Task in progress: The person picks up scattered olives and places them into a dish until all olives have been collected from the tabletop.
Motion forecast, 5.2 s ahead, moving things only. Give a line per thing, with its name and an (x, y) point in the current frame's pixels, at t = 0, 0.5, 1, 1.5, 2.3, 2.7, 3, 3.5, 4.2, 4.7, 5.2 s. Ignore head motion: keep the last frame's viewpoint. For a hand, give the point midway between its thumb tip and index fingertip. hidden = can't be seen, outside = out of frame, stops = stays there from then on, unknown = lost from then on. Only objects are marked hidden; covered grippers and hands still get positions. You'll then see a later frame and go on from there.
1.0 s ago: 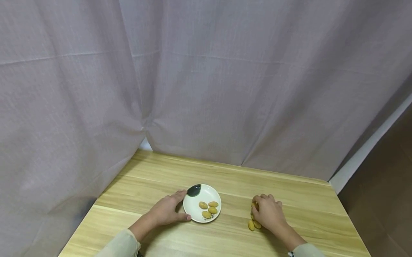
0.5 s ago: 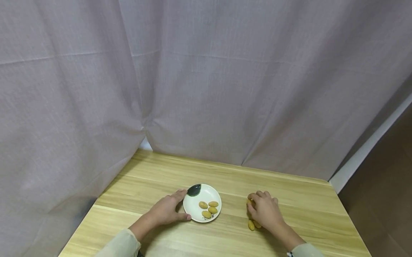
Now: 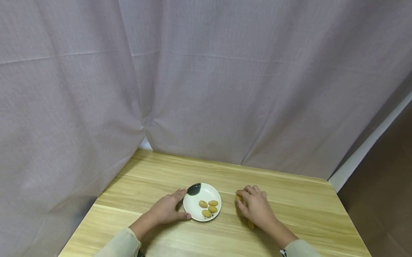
yellow olive: (239, 198) (229, 196) (220, 197) (213, 197) (208, 199) stops
right hand: (243, 197) (232, 196) (225, 196) (218, 197) (212, 199) (213, 200) (213, 198) (219, 197) (232, 200) (240, 202) (248, 204)

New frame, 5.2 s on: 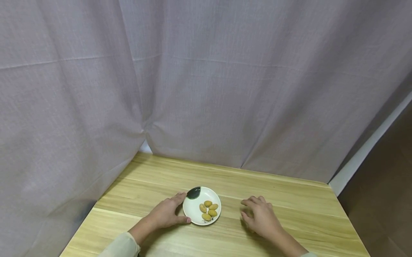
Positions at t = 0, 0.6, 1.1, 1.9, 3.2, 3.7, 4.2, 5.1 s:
yellow olive: (255, 220) (255, 220) (255, 220) (255, 221) (251, 217) (241, 211) (229, 207) (212, 210)
right hand: (248, 207) (257, 210) (263, 211) (260, 220) (254, 217) (245, 210) (233, 207) (217, 210)

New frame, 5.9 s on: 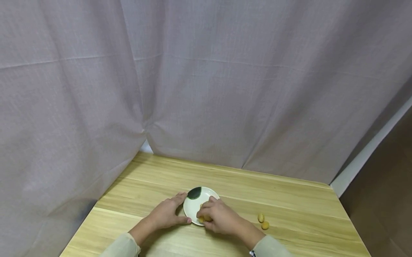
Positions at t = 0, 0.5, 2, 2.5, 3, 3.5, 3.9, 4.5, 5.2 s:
right hand: (207, 220) (206, 220) (222, 211) (237, 210) (249, 212) (258, 213) (264, 215) stops

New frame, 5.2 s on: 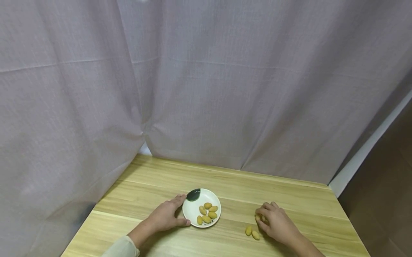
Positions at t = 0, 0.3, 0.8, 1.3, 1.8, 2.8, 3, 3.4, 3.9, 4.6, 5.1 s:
yellow olive: (258, 217) (254, 216) (246, 213) (240, 210) (234, 208) (220, 204) (217, 205) (208, 206) (200, 210) (194, 212) (193, 216)
right hand: (262, 218) (258, 215) (251, 211) (244, 209) (239, 207) (224, 204) (222, 204) (213, 206) (206, 209) (199, 213) (198, 216)

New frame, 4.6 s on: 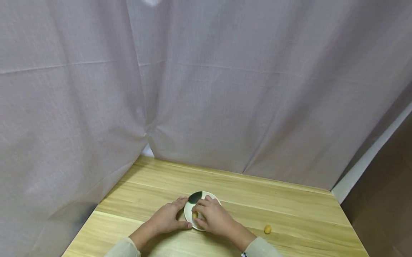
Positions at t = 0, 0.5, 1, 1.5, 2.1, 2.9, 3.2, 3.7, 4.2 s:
right hand: (200, 215) (200, 219) (200, 219) (204, 217) (218, 215) (236, 217) (241, 217) (252, 220) (259, 223)

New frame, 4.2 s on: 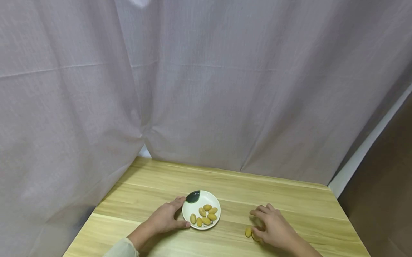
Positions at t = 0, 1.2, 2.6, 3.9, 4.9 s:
yellow olive: hidden (265, 225) (249, 212) (226, 207) (216, 205)
right hand: (257, 220) (266, 227) (251, 211) (230, 206) (220, 203)

